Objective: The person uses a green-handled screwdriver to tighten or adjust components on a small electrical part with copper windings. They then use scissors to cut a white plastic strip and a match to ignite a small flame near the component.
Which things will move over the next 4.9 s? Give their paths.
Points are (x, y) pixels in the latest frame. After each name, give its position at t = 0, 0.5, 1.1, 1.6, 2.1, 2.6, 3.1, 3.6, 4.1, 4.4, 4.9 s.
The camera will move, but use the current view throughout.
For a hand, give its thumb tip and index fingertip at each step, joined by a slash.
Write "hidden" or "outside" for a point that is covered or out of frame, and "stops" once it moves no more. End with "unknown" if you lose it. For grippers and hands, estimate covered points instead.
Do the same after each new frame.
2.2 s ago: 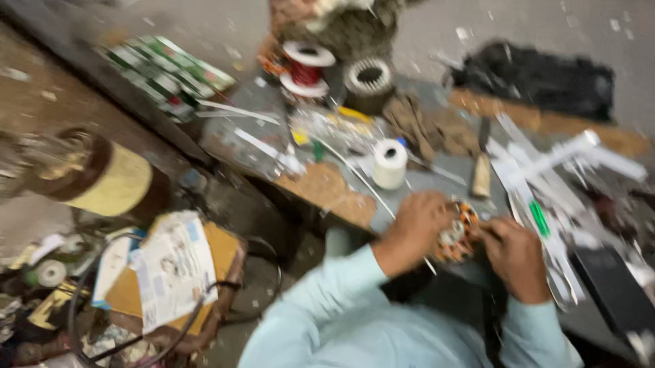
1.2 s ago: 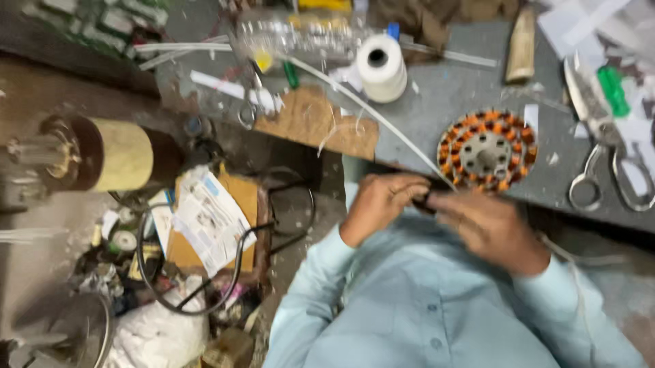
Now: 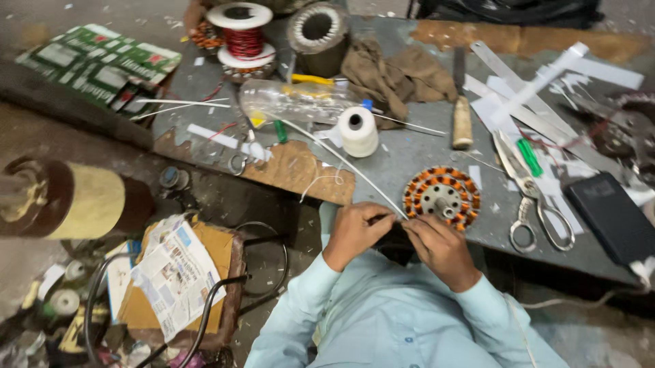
round stator with copper windings: (441, 200) (441, 200) (441, 200) (441, 200) (441, 200) (441, 200) (441, 200) (439, 184) (449, 175) (439, 185) (439, 185)
large steel scissors: (528, 190) (528, 190) (528, 190) (528, 190) (560, 168) (545, 262) (439, 271) (550, 257) (514, 185) stops
left hand: (395, 229)/(395, 224) (390, 223)/(390, 217) (382, 224)/(384, 220) (379, 227)/(381, 227) (391, 223)/(397, 217) (378, 223)/(387, 222) (368, 213)/(368, 205) (426, 193)/(433, 179) (433, 200)/(455, 186) (421, 222)/(420, 218) (418, 237)/(422, 233)
right hand: (409, 231)/(407, 223) (402, 227)/(402, 218) (400, 225)/(401, 215) (399, 227)/(400, 219) (530, 224)/(527, 216) (521, 303)/(522, 303) (455, 309)/(459, 301) (528, 275)/(535, 264) (436, 245)/(428, 223) (417, 258)/(405, 248) (440, 222)/(435, 209)

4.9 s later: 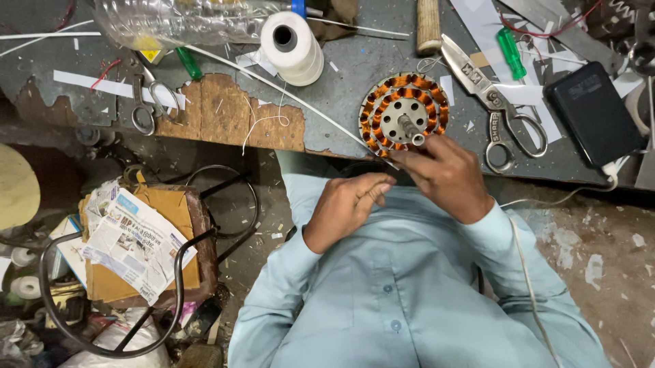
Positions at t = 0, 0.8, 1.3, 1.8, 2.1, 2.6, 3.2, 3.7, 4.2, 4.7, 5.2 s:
yellow matchbox: (150, 53) (150, 53) (150, 53) (150, 53) (150, 53) (150, 53) (139, 71) (155, 47) (381, 202) (387, 198) (396, 221)
left hand: (383, 187)/(388, 180) (361, 184)/(363, 172) (363, 199)/(374, 190) (368, 183)/(369, 175) (370, 165)/(377, 160) (379, 187)/(380, 169) (189, 67)/(154, 39) (195, 58)/(174, 51) (382, 225)/(389, 201) (393, 214)/(397, 194) (377, 213)/(384, 198)
right hand: (407, 164)/(398, 151) (363, 233)/(351, 230) (385, 193)/(379, 177) (384, 180)/(383, 168) (385, 181)/(380, 168) (396, 185)/(395, 177) (420, 203)/(424, 191) (379, 223)/(377, 212) (403, 175)/(374, 176) (406, 173)/(372, 169) (383, 213)/(382, 174)

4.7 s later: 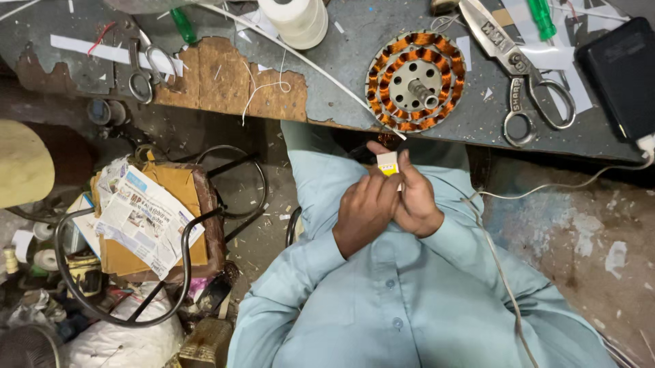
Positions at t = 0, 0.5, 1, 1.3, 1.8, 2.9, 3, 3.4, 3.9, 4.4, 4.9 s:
yellow matchbox: (389, 167) (396, 187) (400, 199) (410, 192) (427, 187) (400, 170) (400, 167) (390, 150) (446, 136) (458, 135) (461, 133)
matchstick: hidden hidden hidden (380, 179) (429, 162) (417, 182) (425, 172) (426, 158) (413, 153) (419, 155) (419, 155)
left hand: (396, 193)/(400, 172) (379, 192)/(386, 176) (379, 197)/(379, 188) (373, 188)/(367, 178) (414, 201)/(411, 169) (387, 188)/(387, 158) (387, 187)/(387, 158) (371, 165)/(367, 137) (389, 153)/(390, 116) (391, 156)/(396, 119) (394, 155)/(397, 119)
right hand: (409, 150)/(374, 147) (385, 192)/(384, 151) (380, 204)/(373, 162) (387, 194)/(388, 168) (435, 162)/(416, 153) (416, 195)/(415, 178) (427, 192)/(427, 182) (429, 157)/(436, 151) (417, 161)/(425, 156) stops

